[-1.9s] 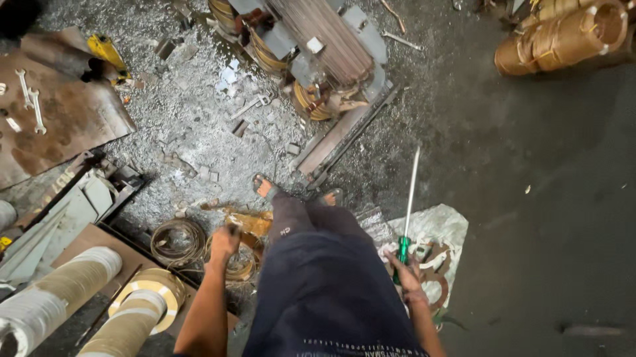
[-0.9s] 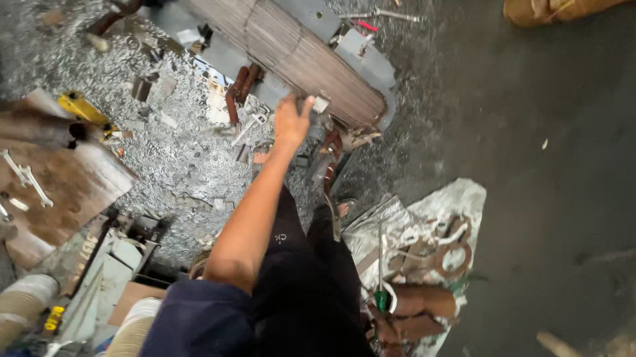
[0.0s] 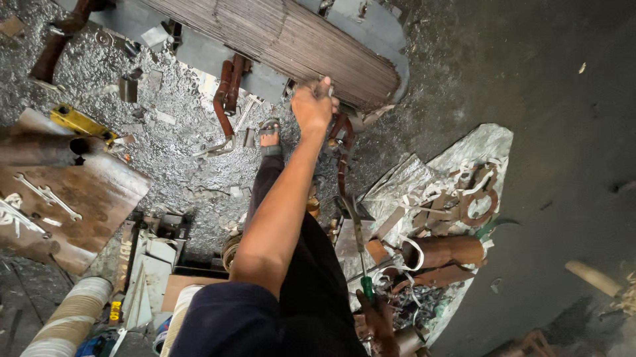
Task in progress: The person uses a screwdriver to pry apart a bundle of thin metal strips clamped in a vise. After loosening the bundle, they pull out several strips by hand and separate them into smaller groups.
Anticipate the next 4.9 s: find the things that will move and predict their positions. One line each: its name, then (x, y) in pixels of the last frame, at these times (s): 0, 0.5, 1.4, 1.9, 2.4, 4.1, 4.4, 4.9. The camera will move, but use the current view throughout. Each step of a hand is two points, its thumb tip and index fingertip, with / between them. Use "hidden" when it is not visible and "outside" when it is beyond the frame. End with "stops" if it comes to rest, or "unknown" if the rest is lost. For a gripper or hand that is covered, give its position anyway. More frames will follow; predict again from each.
long green-handled screwdriver: (362, 264) (350, 264) (348, 268) (348, 259) (352, 249) (318, 183) (322, 198) (317, 204)
small metal clip: (326, 90) (322, 95) (333, 76) (326, 93) (327, 97) (336, 74) (332, 84) (332, 84)
left hand: (328, 74)/(330, 87) (327, 76)/(328, 88) (327, 53)/(321, 62) (324, 69)/(332, 88) (322, 80)/(330, 94) (335, 60)/(335, 39) (307, 106)/(314, 89) (308, 138)/(306, 130)
right hand: (360, 293)/(362, 303) (343, 289)/(350, 304) (340, 295)/(348, 305) (344, 286)/(350, 298) (345, 285)/(350, 294) (311, 220)/(311, 222) (313, 240)/(313, 244) (310, 244)/(311, 248)

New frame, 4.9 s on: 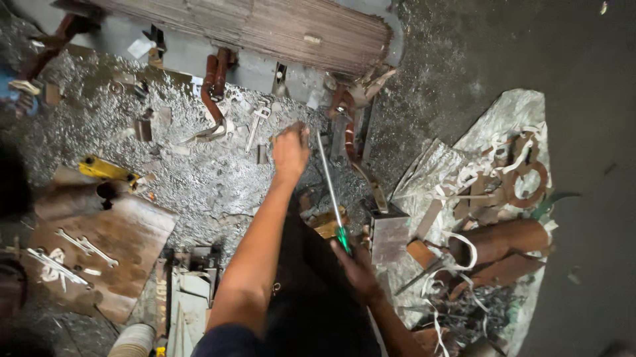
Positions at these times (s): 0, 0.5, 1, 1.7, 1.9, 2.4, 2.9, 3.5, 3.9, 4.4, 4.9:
long green-handled screwdriver: (333, 198) (314, 152) (319, 155) (315, 154) (314, 150) (319, 156) (325, 154) (327, 150) (321, 150) (321, 150) (319, 142)
left hand: (308, 126)/(305, 120) (309, 97)/(302, 94) (301, 74)/(292, 64) (304, 94)/(298, 86) (304, 84)/(290, 73) (300, 69)/(295, 72) (302, 63)/(296, 66) (304, 62)/(298, 71) (301, 59)/(300, 68) (305, 59)/(300, 68) (306, 63)/(299, 70)
right hand: (334, 242)/(337, 248) (314, 186)/(309, 196) (323, 185)/(325, 190) (318, 175)/(315, 199) (319, 172)/(324, 182) (324, 181)/(320, 193) (327, 179)/(325, 188) (333, 180)/(332, 190) (324, 173)/(326, 189) (323, 177)/(319, 198) (319, 163)/(323, 179)

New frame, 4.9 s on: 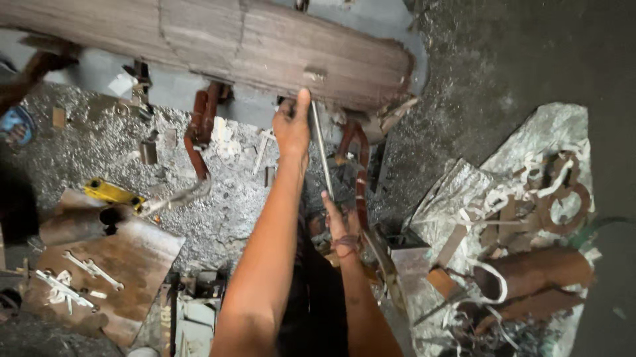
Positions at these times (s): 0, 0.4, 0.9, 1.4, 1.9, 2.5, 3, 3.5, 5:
long green-handled screwdriver: (325, 169) (317, 168) (326, 171) (327, 167) (334, 181) (331, 172) (335, 188) (333, 167) (339, 156)
left hand: (306, 85)/(301, 91) (305, 84)/(297, 93) (307, 80)/(306, 88) (302, 87)/(300, 88) (301, 88)/(295, 90) (303, 80)/(293, 83) (299, 68)/(299, 75) (295, 77)/(292, 83) (302, 76)/(290, 83)
right hand: (324, 194)/(329, 210) (313, 181)/(318, 201) (324, 198)/(325, 212) (326, 186)/(341, 183) (328, 210)/(333, 221) (316, 190)/(331, 202) (318, 215)/(354, 188) (323, 179)/(345, 178) (335, 189)/(339, 182)

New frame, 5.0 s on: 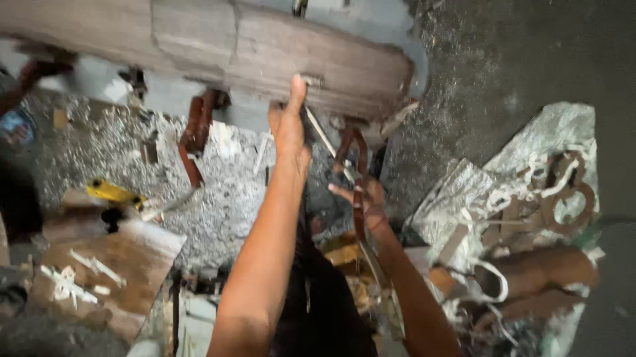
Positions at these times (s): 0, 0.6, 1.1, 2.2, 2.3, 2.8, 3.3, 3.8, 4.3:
long green-handled screwdriver: (338, 159) (332, 170) (328, 199) (331, 170) (330, 168) (424, 176) (414, 52) (414, 57) (414, 65)
left hand: (299, 80)/(288, 85) (297, 78)/(286, 83) (300, 78)/(283, 94) (293, 81)/(287, 84) (293, 81)/(290, 80) (290, 59)/(291, 60) (282, 74)/(293, 80) stops
right hand: (333, 192)/(337, 185) (313, 186)/(318, 168) (321, 209)/(330, 231) (313, 172)/(319, 177) (312, 168)/(318, 173) (384, 205)/(396, 203) (395, 113)/(416, 99) (388, 120)/(407, 112) (398, 133)/(423, 125)

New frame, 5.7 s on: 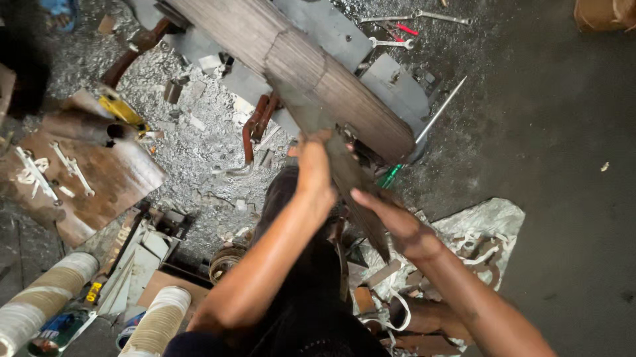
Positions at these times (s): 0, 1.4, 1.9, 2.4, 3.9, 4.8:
long green-handled screwdriver: (421, 136) hidden hidden hidden (421, 194) (307, 217)
bundle of thin metal strips: (333, 161) hidden hidden (355, 170) hidden hidden
right hand: (357, 194)/(348, 188) (373, 244)/(374, 248) (369, 241)/(370, 243) (370, 240)/(370, 242) (381, 228)/(380, 228) (294, 248)/(288, 260)

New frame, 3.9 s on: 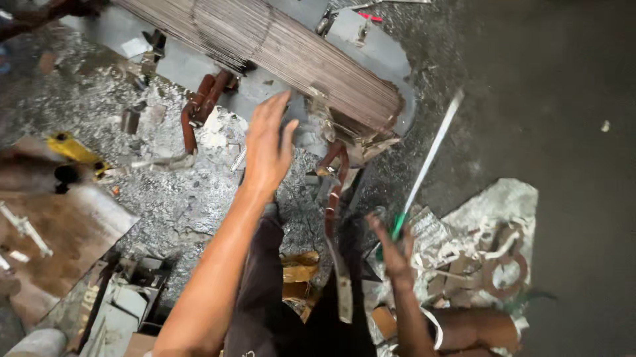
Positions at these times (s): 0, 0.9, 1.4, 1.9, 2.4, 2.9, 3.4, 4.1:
long green-handled screwdriver: (420, 178) (297, 224) (294, 237) (289, 231) (297, 215) (298, 207) (302, 210) (301, 190)
flat grey scrap piece: hidden hidden hidden (284, 157) (204, 180) (204, 180) hidden hidden
left hand: (293, 123)/(286, 94) (293, 127)/(292, 117) (328, 131)/(329, 124) (252, 176)/(258, 164) (303, 176)/(303, 176) (313, 161)/(310, 173) (313, 167)/(310, 176) (290, 99)/(281, 97)
right hand: (385, 226)/(384, 227) (288, 265)/(284, 282) (280, 281)/(280, 295) (275, 279)/(279, 298) (291, 246)/(277, 259) (293, 272)/(268, 290) (296, 269)/(273, 284) (295, 232)/(283, 242)

